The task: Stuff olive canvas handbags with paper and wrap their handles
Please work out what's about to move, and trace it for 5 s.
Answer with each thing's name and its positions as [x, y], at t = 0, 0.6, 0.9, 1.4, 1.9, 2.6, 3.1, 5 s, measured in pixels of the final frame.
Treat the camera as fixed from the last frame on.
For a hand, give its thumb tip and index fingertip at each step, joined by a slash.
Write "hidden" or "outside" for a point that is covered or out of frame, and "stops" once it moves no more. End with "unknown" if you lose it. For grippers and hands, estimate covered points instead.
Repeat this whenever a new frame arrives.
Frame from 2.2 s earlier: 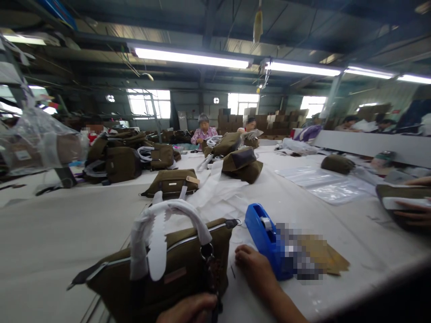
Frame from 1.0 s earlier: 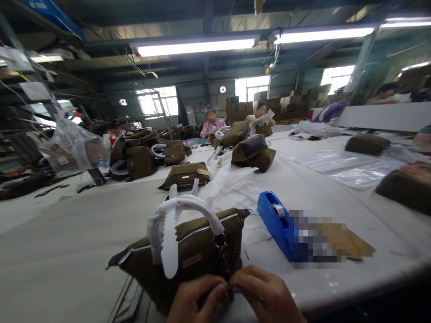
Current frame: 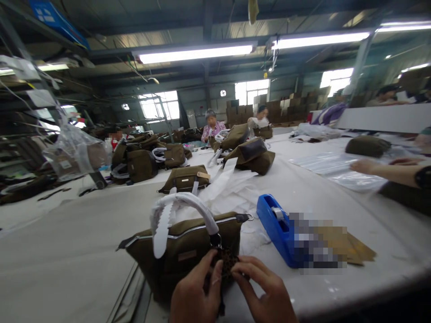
left hand: [219, 267]/[218, 251] [226, 273]/[218, 250] [223, 272]/[218, 257] [222, 269]/[218, 267] [220, 271]/[216, 267] [208, 266]/[211, 268] [202, 262]/[205, 248] unknown
right hand: [238, 272]/[233, 273] [236, 289]/[235, 293] [240, 282]/[240, 290] [237, 279]/[234, 284] [243, 252]/[241, 250] [235, 252]/[232, 251] [236, 258]/[233, 256] [228, 255]/[228, 256]

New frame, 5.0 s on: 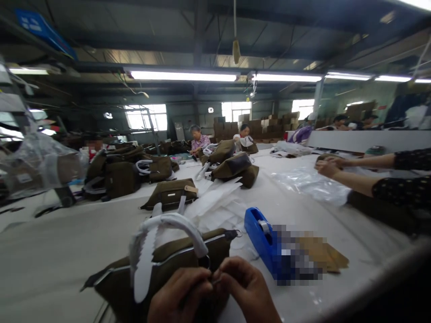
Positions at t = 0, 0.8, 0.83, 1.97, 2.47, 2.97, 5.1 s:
leopard-print bag charm: [214, 289] [212, 292] [212, 292] [212, 298] [212, 300] [209, 291] hidden
right hand: [219, 275]/[219, 277] [216, 281]/[216, 281] [216, 281]/[215, 281] [214, 286]/[214, 287] [213, 287]/[212, 292] [219, 292]/[221, 274] unknown

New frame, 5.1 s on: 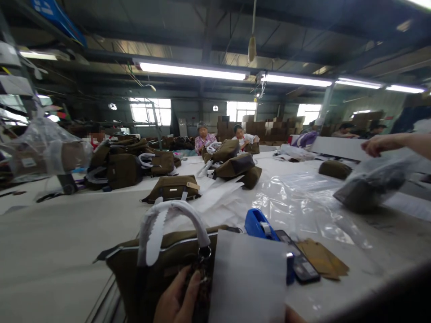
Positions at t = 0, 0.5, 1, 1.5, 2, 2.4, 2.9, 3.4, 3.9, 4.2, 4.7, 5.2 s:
leopard-print bag charm: hidden [207, 289] [205, 306] [208, 297] [207, 300] [208, 297] [205, 295] [205, 297] [201, 292] hidden hidden hidden
white tissue paper sheet: hidden hidden outside [204, 313] [203, 313] [207, 312] [208, 314] [208, 315] [204, 317] [203, 308] [205, 301] [197, 315]

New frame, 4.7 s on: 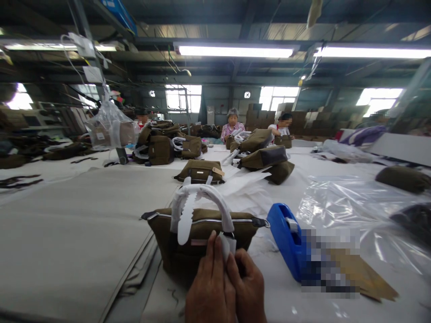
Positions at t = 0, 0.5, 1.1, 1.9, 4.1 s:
white tissue paper sheet: [226, 265] [219, 273] [220, 273] [217, 275] [219, 268]
left hand: [219, 271]/[217, 240] [213, 261]/[217, 248] [222, 264]/[223, 250] [223, 266]/[220, 252] [228, 262]/[223, 261]
right hand: [227, 256]/[229, 273] [228, 253]/[225, 266] [228, 267]/[223, 261] [226, 260]/[224, 266] [318, 283]/[314, 286]

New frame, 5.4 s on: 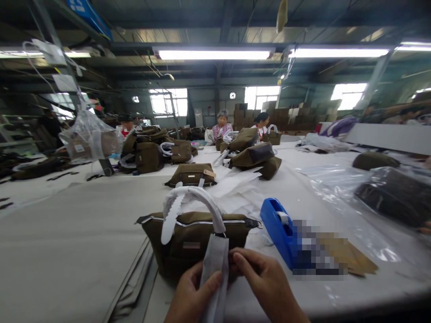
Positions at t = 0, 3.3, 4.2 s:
white tissue paper sheet: [215, 277] [210, 281] [207, 283]
left hand: [223, 272]/[224, 265] [209, 301]/[204, 279] [204, 301]/[201, 278]
right hand: [232, 255]/[226, 258] [265, 299]/[262, 313] [227, 302]/[225, 318]

